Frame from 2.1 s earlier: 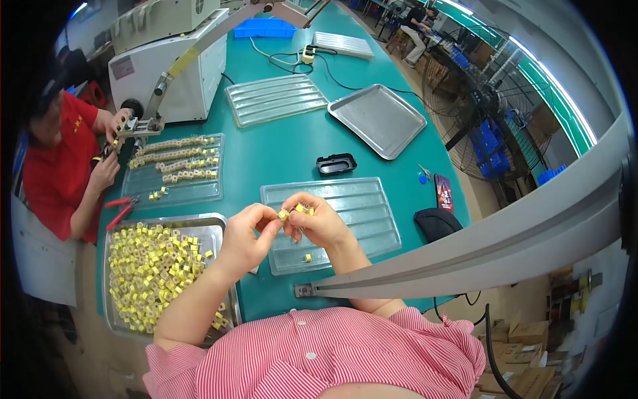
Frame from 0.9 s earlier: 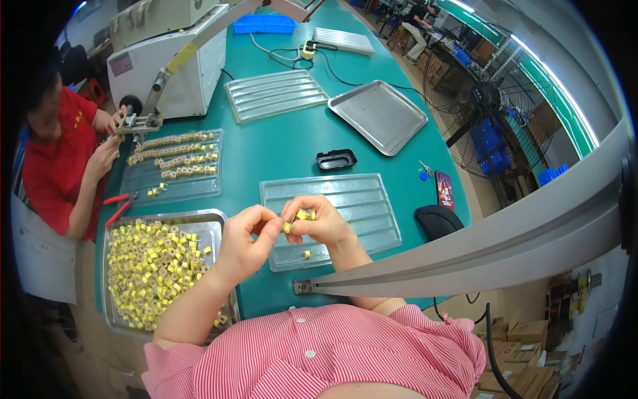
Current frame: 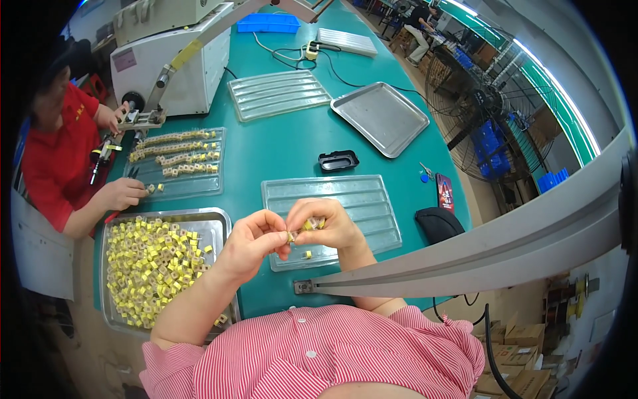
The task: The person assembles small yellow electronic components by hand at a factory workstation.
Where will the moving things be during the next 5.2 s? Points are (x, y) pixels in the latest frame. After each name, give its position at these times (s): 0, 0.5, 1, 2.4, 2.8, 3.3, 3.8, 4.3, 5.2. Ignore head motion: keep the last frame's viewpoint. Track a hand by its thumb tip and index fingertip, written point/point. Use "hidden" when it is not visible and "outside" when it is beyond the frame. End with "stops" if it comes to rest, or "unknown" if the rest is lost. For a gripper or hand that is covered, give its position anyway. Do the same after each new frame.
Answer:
small yellow-taped bobbin component: (291, 237) (292, 232) (289, 230) (289, 231) (288, 235) (274, 222) hidden hidden (148, 192)
handful of yellow bobbin components: (313, 223) (315, 218) (313, 217) (306, 217) (306, 219) (302, 210) (302, 208) (290, 201) (287, 214)
left hand: (284, 234)/(284, 230) (281, 229)/(287, 225) (282, 229)/(286, 227) (282, 230)/(281, 232) (283, 234)/(282, 236) (274, 217)/(278, 217) (174, 181)/(170, 180) (161, 181)/(154, 177) (272, 212)/(271, 205)
right hand: (297, 242)/(294, 231) (297, 236)/(295, 224) (294, 234)/(293, 226) (292, 229)/(288, 224) (291, 235)/(287, 228) (284, 216)/(282, 207) (308, 182)/(292, 190) (310, 174)/(279, 183) (289, 192)/(277, 193)

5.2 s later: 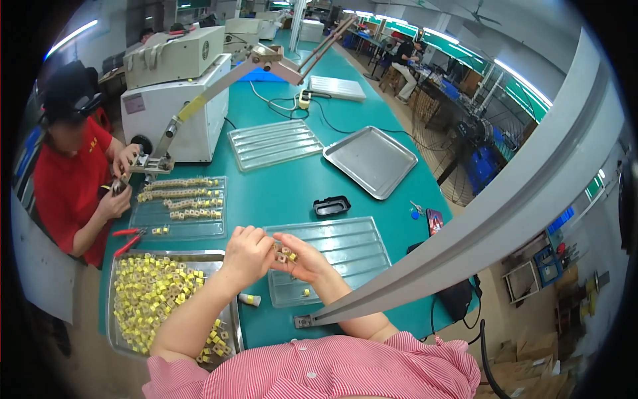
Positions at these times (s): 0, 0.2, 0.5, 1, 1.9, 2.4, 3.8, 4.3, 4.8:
handful of yellow bobbin components: (285, 254) (288, 260) (290, 257) (291, 258) (293, 253) (293, 258) (298, 250) stops
small yellow-taped bobbin component: hidden hidden (276, 246) (280, 253) (277, 244) (282, 248) (287, 253) (287, 255) (284, 249)
left hand: (271, 252)/(271, 246) (273, 252)/(275, 245) (270, 253)/(271, 238) (279, 263)/(278, 245) (274, 250)/(270, 245) (279, 258)/(273, 251) stops
right hand: (286, 234)/(275, 236) (284, 240)/(275, 243) (283, 241)/(273, 239) (287, 247)/(275, 245) (283, 243)/(277, 240) (291, 242)/(277, 242) (292, 251)/(283, 247) (290, 253)/(283, 249) (289, 247)/(280, 244)

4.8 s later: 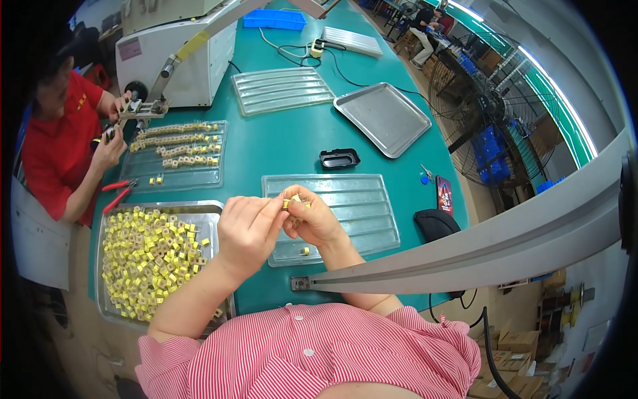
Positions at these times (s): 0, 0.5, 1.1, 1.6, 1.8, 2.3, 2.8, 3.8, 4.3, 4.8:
left hand: (280, 213)/(280, 197) (275, 211)/(272, 205) (279, 213)/(274, 204) (282, 218)/(274, 204) (282, 220)/(277, 208) (281, 218)/(278, 211) (275, 205)/(275, 204) (276, 215)/(275, 209) (278, 212)/(278, 212) (281, 215)/(281, 215)
right hand: (292, 201)/(282, 197) (284, 208)/(278, 205) (285, 207)/(279, 204) (289, 204)/(280, 201) (293, 201)/(282, 200) (291, 203)/(282, 202) (293, 204)/(281, 194) (293, 208)/(282, 206) (289, 211)/(284, 206) (291, 216)/(286, 206)

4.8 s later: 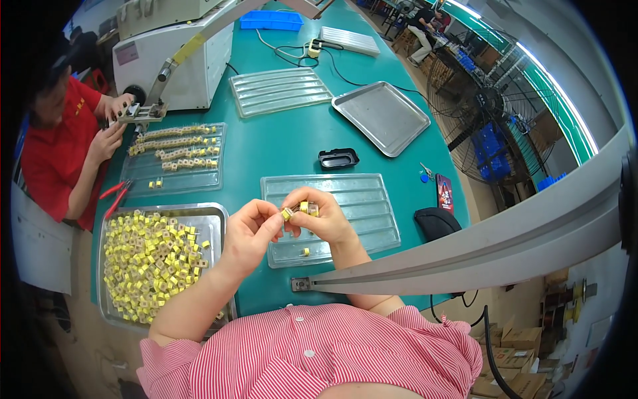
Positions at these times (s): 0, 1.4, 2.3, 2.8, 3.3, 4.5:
handful of yellow bobbin components: (309, 208) (306, 209) (302, 211) (304, 213) (301, 212) (289, 197)
small yellow-taped bobbin component: (287, 214) (284, 215) (279, 218) (284, 222) (276, 218) (162, 182)
left hand: (280, 217)/(279, 217) (280, 225)/(277, 212) (274, 218)/(274, 210) (276, 224)/(277, 214) (275, 223)/(274, 213) (244, 189)/(240, 176)
right hand: (290, 217)/(285, 207) (288, 214)/(283, 213) (283, 219)/(280, 215) (284, 225)/(283, 220) (280, 223)/(279, 217) (316, 170)/(281, 177)

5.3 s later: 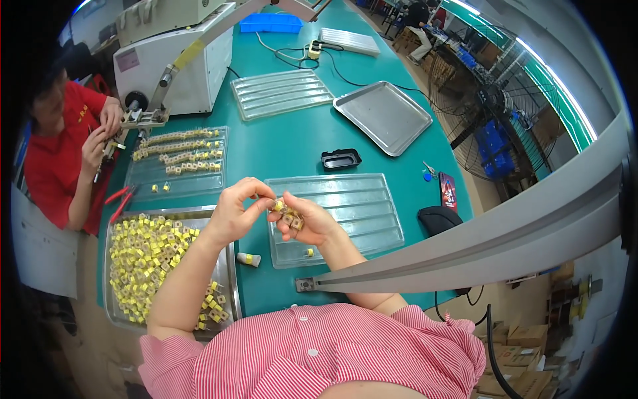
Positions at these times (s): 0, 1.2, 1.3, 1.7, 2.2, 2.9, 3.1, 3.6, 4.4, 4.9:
handful of yellow bobbin components: (291, 218) (295, 220) (295, 222) (297, 222) (299, 207) stops
small yellow-taped bobbin component: (278, 204) (282, 206) (283, 208) (286, 211) (286, 208) (289, 218) (291, 219) (288, 216) (285, 212) (281, 215)
left hand: (267, 201)/(269, 197) (277, 214)/(275, 202) (279, 215)/(277, 203) (284, 218)/(279, 206) (280, 214)/(278, 196) (281, 219)/(282, 205) (282, 220)/(284, 204) (281, 219)/(281, 203) (280, 218)/(278, 207) (276, 216)/(271, 212)
right hand: (290, 190)/(273, 203) (291, 197)/(276, 204) (291, 198)/(277, 204) (294, 203)/(281, 206) (292, 205)/(283, 202) (290, 217)/(288, 211) (290, 219)/(288, 211) (288, 220)/(284, 213) (287, 210)/(283, 207) (282, 216)/(281, 212)

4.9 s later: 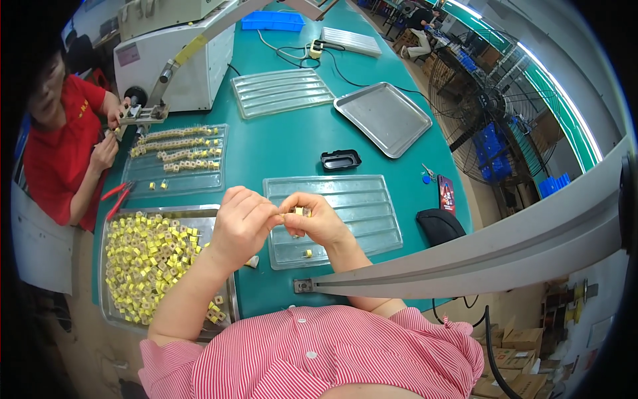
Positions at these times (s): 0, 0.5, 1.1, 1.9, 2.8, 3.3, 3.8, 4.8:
small yellow-taped bobbin component: (282, 216) (283, 219) (282, 224) (286, 216) (290, 206) (290, 212) (285, 215) (287, 221)
right hand: (283, 217)/(281, 213) (286, 216)/(281, 213) (284, 223)/(282, 219) (290, 213)/(285, 211) (293, 206)/(288, 202) (293, 212)/(289, 209) (288, 217)/(284, 211) (289, 223)/(288, 216)

